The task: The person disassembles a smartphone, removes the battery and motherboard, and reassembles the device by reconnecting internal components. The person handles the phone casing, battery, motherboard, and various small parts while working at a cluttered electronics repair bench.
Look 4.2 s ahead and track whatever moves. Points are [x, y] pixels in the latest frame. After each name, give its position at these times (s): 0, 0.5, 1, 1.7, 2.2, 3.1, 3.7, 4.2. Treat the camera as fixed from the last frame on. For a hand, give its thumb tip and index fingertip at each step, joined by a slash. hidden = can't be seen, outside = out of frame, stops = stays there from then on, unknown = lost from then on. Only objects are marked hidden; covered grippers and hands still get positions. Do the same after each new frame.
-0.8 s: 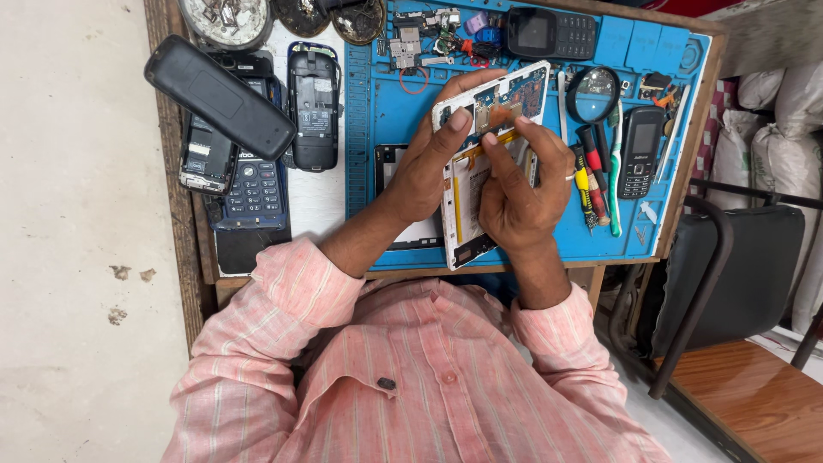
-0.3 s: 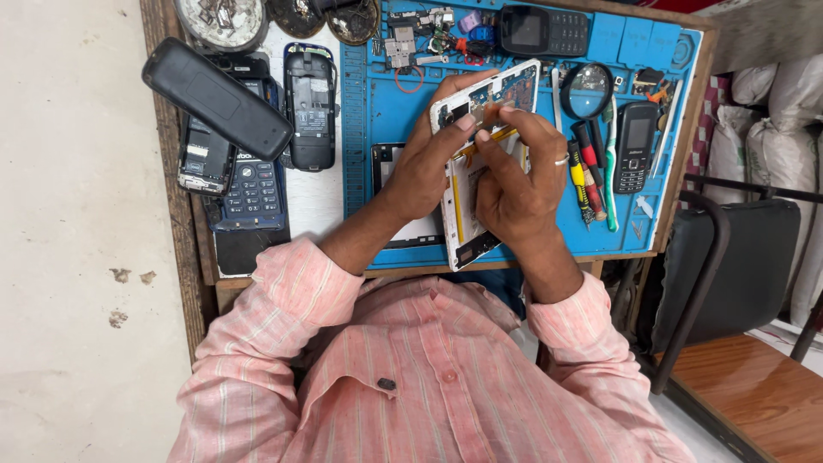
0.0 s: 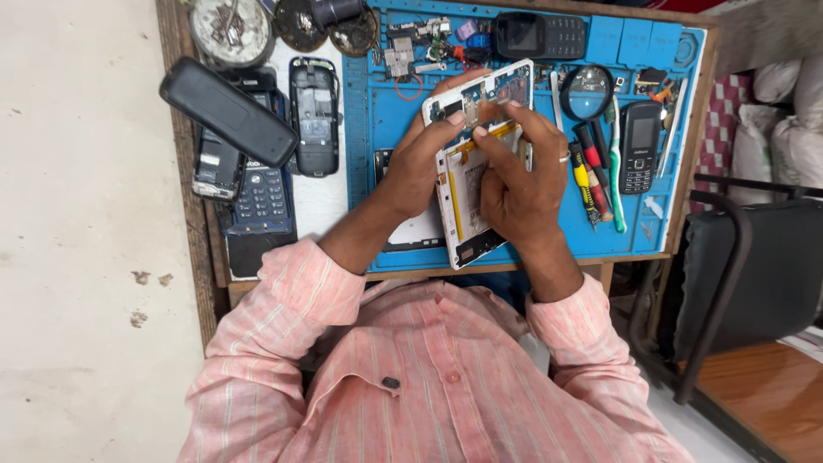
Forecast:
opened white tablet with exposed battery and motherboard: [484, 162] [488, 165] [494, 163] [463, 198] [327, 145] [231, 175] [368, 202] [433, 202]
black-framed silver display panel: [418, 229] [418, 229] [418, 229] [418, 229] [418, 229] [461, 186] [597, 157] [639, 145]
left hand: [455, 116]/[485, 77] [394, 90]/[491, 80] [420, 93]/[494, 76] [408, 141]/[444, 101] [187, 92]/[248, 29] [65, 133]/[146, 84] [310, 118]/[361, 118] [472, 135]/[479, 140]
right hand: [503, 158]/[480, 133] [430, 178]/[446, 142] [434, 171]/[450, 142] [516, 218]/[547, 175] [576, 187]/[606, 160] [507, 234]/[517, 233] [641, 233]/[652, 223] [630, 197]/[639, 196]

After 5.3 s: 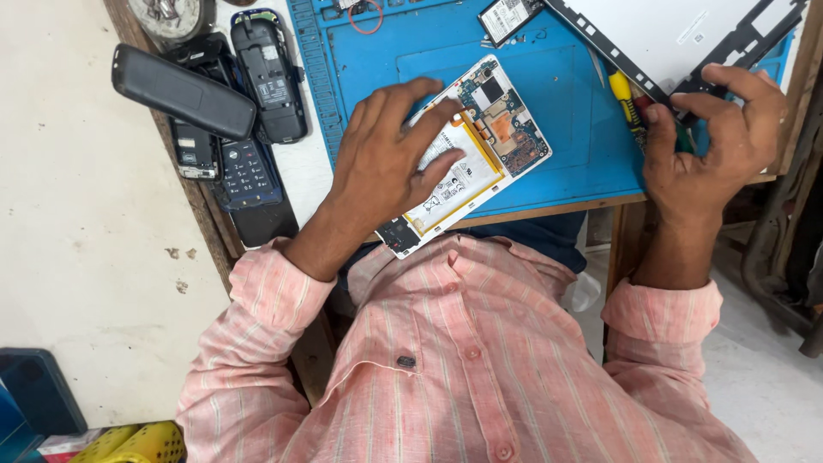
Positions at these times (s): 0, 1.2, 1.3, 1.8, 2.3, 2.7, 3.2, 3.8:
opened white tablet with exposed battery and motherboard: [455, 159] [453, 159] [451, 156] [451, 156] [452, 156] [453, 155] [449, 155] [433, 160]
black-framed silver display panel: [675, 23] [673, 35] [669, 37] [664, 44] [660, 42] [660, 36] [658, 20] [658, 20]
left hand: [461, 160]/[459, 98] [467, 148]/[455, 99] [465, 147]/[456, 96] [464, 147]/[459, 94] [467, 145]/[460, 94] [464, 147]/[462, 91] [455, 139]/[458, 99] [451, 141]/[447, 113]
right hand: [653, 113]/[677, 110] [651, 117]/[672, 106] [650, 116]/[672, 105] [649, 118]/[669, 107] [648, 122]/[668, 114] [648, 119]/[666, 114] [510, 141]/[524, 121] [472, 136]/[467, 105]

